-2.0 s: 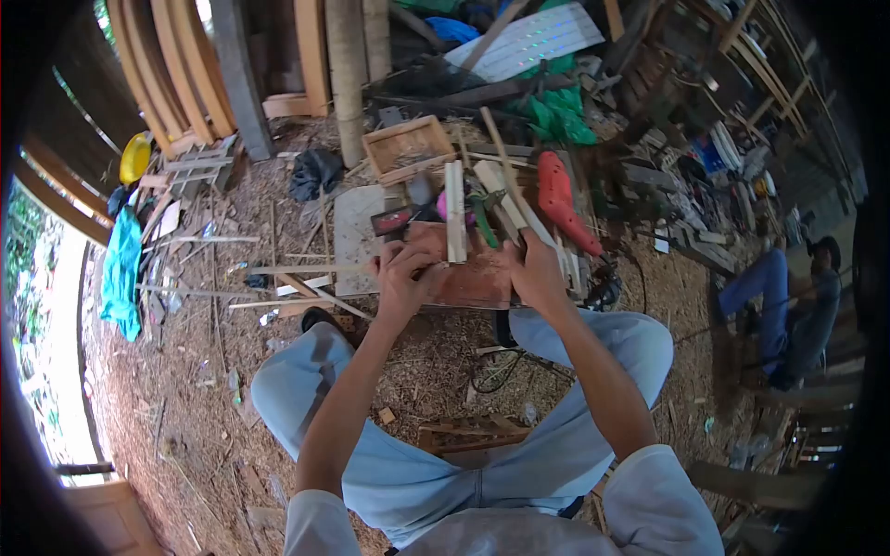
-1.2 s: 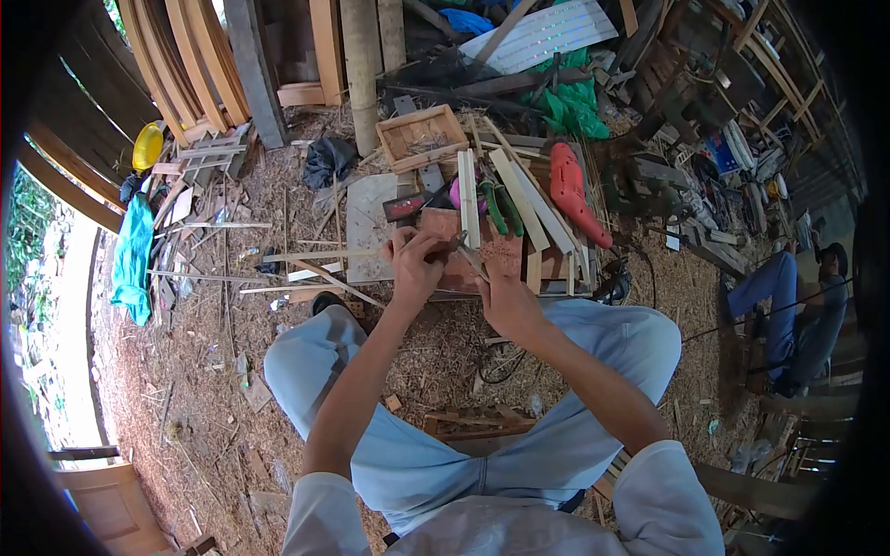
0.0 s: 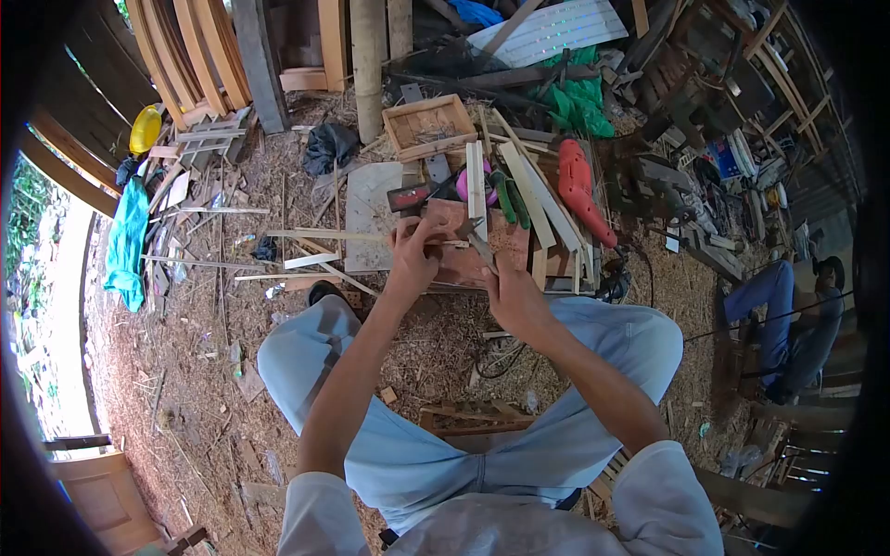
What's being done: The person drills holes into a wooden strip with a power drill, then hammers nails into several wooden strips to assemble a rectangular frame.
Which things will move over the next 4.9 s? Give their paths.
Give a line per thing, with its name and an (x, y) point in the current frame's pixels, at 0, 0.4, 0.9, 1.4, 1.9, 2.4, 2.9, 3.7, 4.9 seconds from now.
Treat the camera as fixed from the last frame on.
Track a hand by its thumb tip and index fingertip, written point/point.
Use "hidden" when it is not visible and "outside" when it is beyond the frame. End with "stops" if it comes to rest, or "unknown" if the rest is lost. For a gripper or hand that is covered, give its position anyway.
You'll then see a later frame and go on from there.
hammer with wooden handle: (484, 252) (490, 257) (491, 250) (480, 259) (485, 249) (481, 256) (484, 253) (477, 258) (500, 227)
long wooden strip with orange end slat (partial frame): (359, 236) (361, 243) (359, 257) (360, 258) (360, 259) (361, 258) (359, 258) (358, 258) (325, 244)
left hand: (435, 244)/(442, 217) (442, 244)/(445, 219) (441, 245)/(442, 224) (437, 247)/(442, 225) (437, 245)/(440, 225) (440, 245)/(441, 226) (438, 243)/(441, 227) (435, 244)/(441, 223) (440, 228)/(405, 231)
right hand: (487, 268)/(498, 264) (486, 262)/(494, 267) (489, 263)/(501, 265) (484, 268)/(495, 266) (485, 267)/(497, 264) (485, 269)/(498, 266) (484, 269)/(498, 266) (484, 266)/(495, 261) (485, 233)/(493, 225)

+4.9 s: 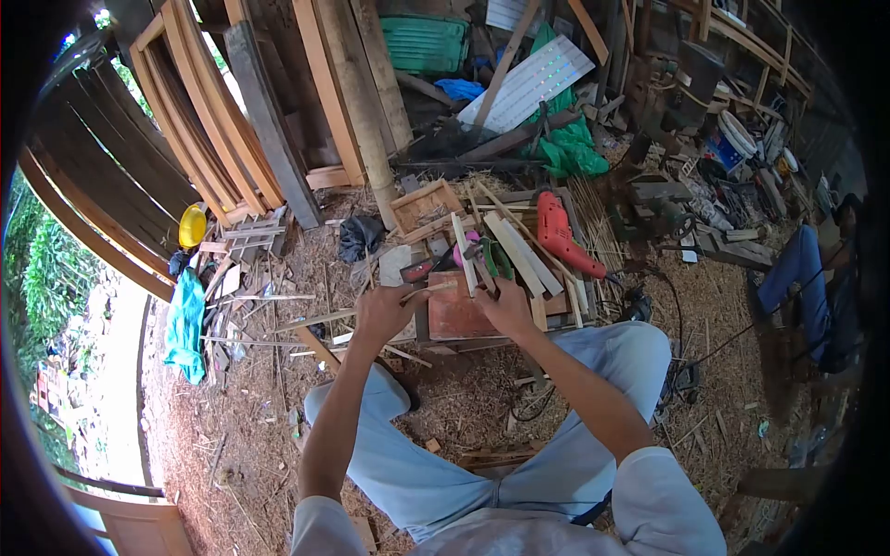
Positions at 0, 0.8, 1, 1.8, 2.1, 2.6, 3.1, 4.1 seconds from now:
hammer with wooden handle: (488, 282) (514, 252) (486, 240) (521, 227) (522, 234) (498, 236) (466, 253) (449, 256)
long wooden strip with orange end slat (partial frame): (348, 313) (337, 309) (348, 305) (359, 303) (365, 301) (317, 300) (340, 304) (342, 305)
short pale wooden slat: (513, 252) (513, 252) (513, 252) (513, 252) (501, 252) (422, 232) (408, 245) (408, 274)
left hand: (429, 291)/(407, 298) (394, 267)/(395, 254) (401, 266)/(405, 252) (418, 262)/(421, 252) (426, 262)/(428, 251) (373, 226)/(371, 218) (394, 236)/(391, 229) (406, 251)/(392, 248)
right hand: (475, 290)/(483, 282) (493, 250)/(494, 256) (469, 247)/(484, 243) (510, 244)/(526, 233) (511, 243)/(523, 232) (466, 249)/(469, 240) (439, 275)/(446, 259) (422, 263)/(421, 252)

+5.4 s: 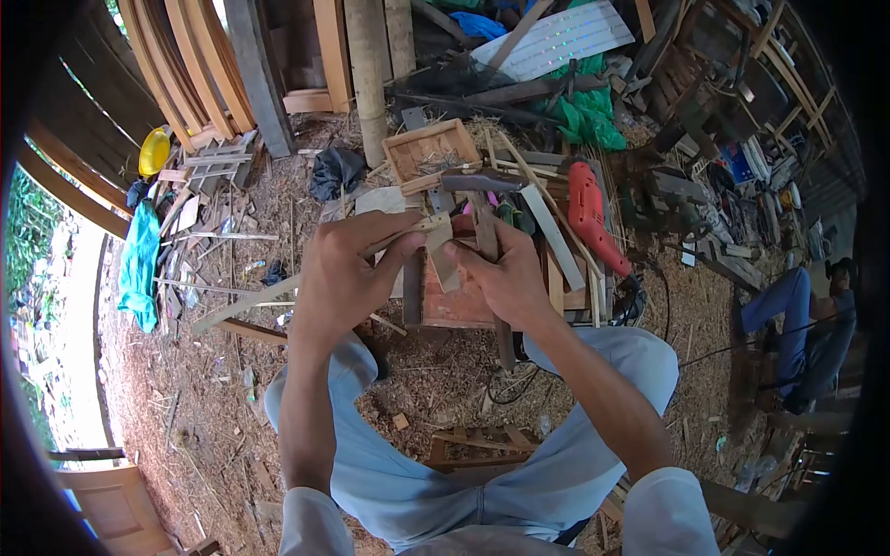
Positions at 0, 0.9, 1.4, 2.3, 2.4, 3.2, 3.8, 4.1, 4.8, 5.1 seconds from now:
hammer with wooden handle: (487, 236) (482, 235) (484, 235) (484, 232) (488, 230) (498, 226) (522, 220) (545, 235) (525, 248) (510, 260)
short pale wooden slat: (442, 253) (442, 254) (444, 252) (445, 254) (446, 253) (452, 253) (443, 251) (456, 258) stops
left hand: (417, 234)/(408, 216) (415, 230)/(410, 218) (414, 229)/(407, 217) (416, 230)/(409, 214) (415, 228)/(407, 211) (421, 230)/(415, 213) (414, 219)/(411, 204) (432, 230)/(425, 216) (434, 236)/(430, 220) (431, 231)/(423, 214)
right hand: (448, 244)/(448, 223) (448, 245)/(448, 225) (449, 241)/(448, 222) (450, 242)/(450, 222) (455, 240)/(453, 218) (458, 234)/(461, 213) (503, 209)/(500, 201) (547, 217)/(517, 235) (520, 240)/(508, 263) (507, 255)/(501, 281)

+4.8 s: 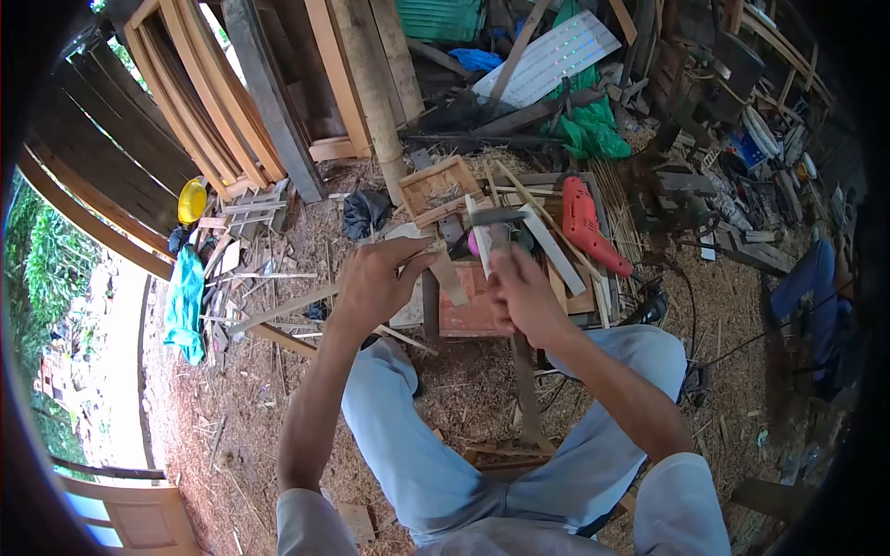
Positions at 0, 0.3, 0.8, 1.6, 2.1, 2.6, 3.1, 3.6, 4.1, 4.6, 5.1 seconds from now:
hammer with wooden handle: (502, 257) (487, 267) (488, 258) (462, 239) (462, 250) (464, 251) (465, 249) (525, 228) (551, 295) (546, 346) (611, 218)
long wooden strip with orange end slat (partial frame): (323, 292) (319, 295) (317, 296) (327, 297) (328, 296) (328, 296) (323, 294) (284, 290) (199, 326) (288, 329) (353, 263)
short pale wooden slat: (448, 275) (446, 275) (443, 276) (440, 284) (440, 285) (442, 285) (442, 283) (423, 260) (201, 102) (233, 119) (256, 126)
left hand: (425, 255)/(422, 243) (423, 251)/(417, 239) (419, 253)/(413, 241) (423, 264)/(422, 251) (423, 263)/(422, 248) (424, 262)/(424, 250) (424, 258)/(420, 246) (386, 229)/(381, 219) (111, 168)/(127, 168) (177, 191)/(190, 201) (239, 211)/(249, 198)
right hand: (495, 251)/(490, 271) (482, 264)/(484, 286) (482, 261)/(484, 257) (470, 262)/(493, 247) (473, 265)/(495, 251) (472, 264)/(491, 256) (474, 262)/(492, 249) (498, 230)/(519, 227) (508, 243)/(498, 241) (512, 256)/(522, 272) (568, 192)/(566, 181)

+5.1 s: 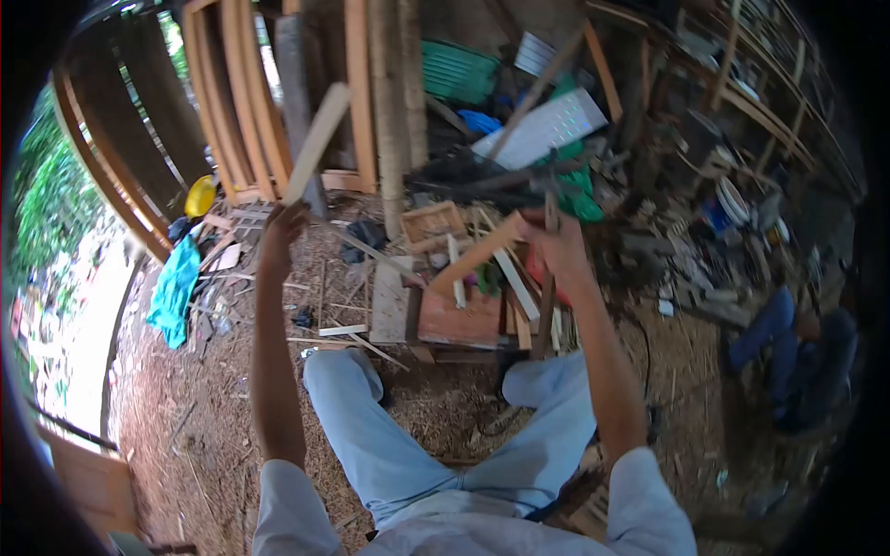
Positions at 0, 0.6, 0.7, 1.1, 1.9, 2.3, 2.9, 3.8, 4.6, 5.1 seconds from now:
hammer with wooden handle: (551, 243) (559, 283) (550, 291) (559, 277) (581, 242) (554, 239) (556, 241) (558, 242) (453, 241) (429, 249)
long wooden strip with orange end slat (partial frame): (373, 253) (388, 307) (389, 308) (433, 319) (440, 312) (432, 313) (434, 316) (447, 317) (439, 318) (438, 320)
short pale wooden slat: (317, 143) (326, 207) (320, 207) (345, 240) (370, 268) (368, 273) (368, 271) (371, 276) (371, 278) (377, 280)
long thin wooden strip: (487, 230) (487, 230) (487, 230) (483, 221) (473, 203) (441, 235) (450, 242) (458, 245) (453, 247) (463, 252)
left hand: (291, 201)/(296, 195) (328, 216)/(329, 216) (324, 218)/(328, 219) (342, 232)/(349, 244) (365, 236)/(372, 234) (362, 237)/(369, 233) (362, 240)/(361, 232) (356, 236)/(356, 233) (357, 243)/(356, 238) (366, 247)/(363, 236)
right hand: (522, 223)/(523, 218) (536, 244)/(540, 247) (543, 277)/(546, 276) (543, 304)/(545, 302) (562, 243)/(567, 235) (534, 247)/(538, 240) (540, 252)/(544, 242) (550, 260)/(549, 245) (443, 248)/(448, 238) (424, 251)/(429, 247)

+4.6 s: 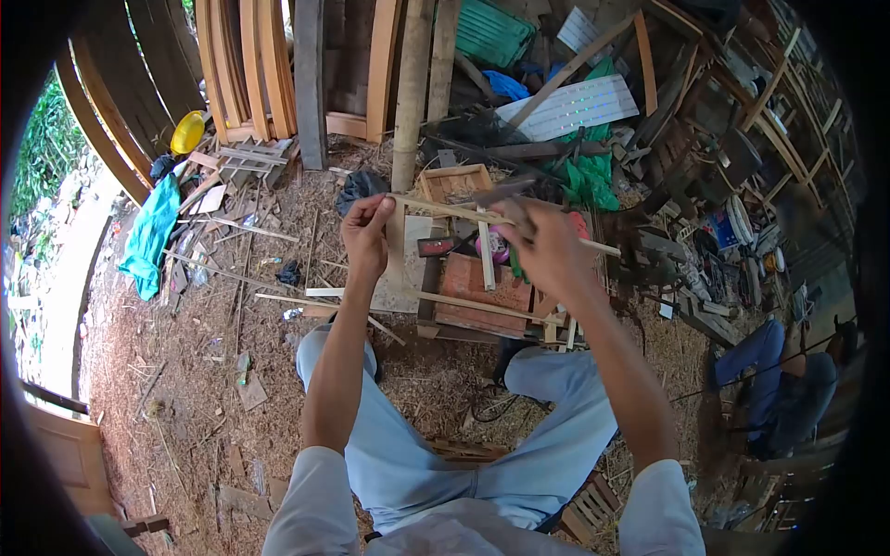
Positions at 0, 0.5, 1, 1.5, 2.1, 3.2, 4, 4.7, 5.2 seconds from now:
hammer with wooden handle: (517, 217) (481, 221) (483, 220) (478, 220) (477, 226) (623, 253) (617, 251) (581, 243) (584, 245)
long wooden strip with orange end slat (partial frame): (476, 304) (476, 307) (477, 300) (469, 300) (470, 300) (504, 298) (486, 295) (475, 295) (478, 295)
long thin wooden strip: (498, 220) (507, 228) (505, 228) (515, 238) (511, 242) (512, 230) (499, 229) (482, 226) (482, 225)
left hand: (384, 199)/(382, 192) (395, 205)/(392, 192) (399, 210)/(393, 191) (402, 212)/(397, 192) (402, 213)/(398, 197) (387, 207)/(385, 209) (392, 211)/(389, 206) stops
right hand: (505, 225)/(511, 212) (475, 223)/(481, 218) (475, 224)/(480, 215) (473, 228)/(481, 221) (467, 238)/(475, 226) (615, 265)/(618, 242) (599, 263)/(610, 244) (568, 251)/(577, 236) (569, 251)/(575, 236)

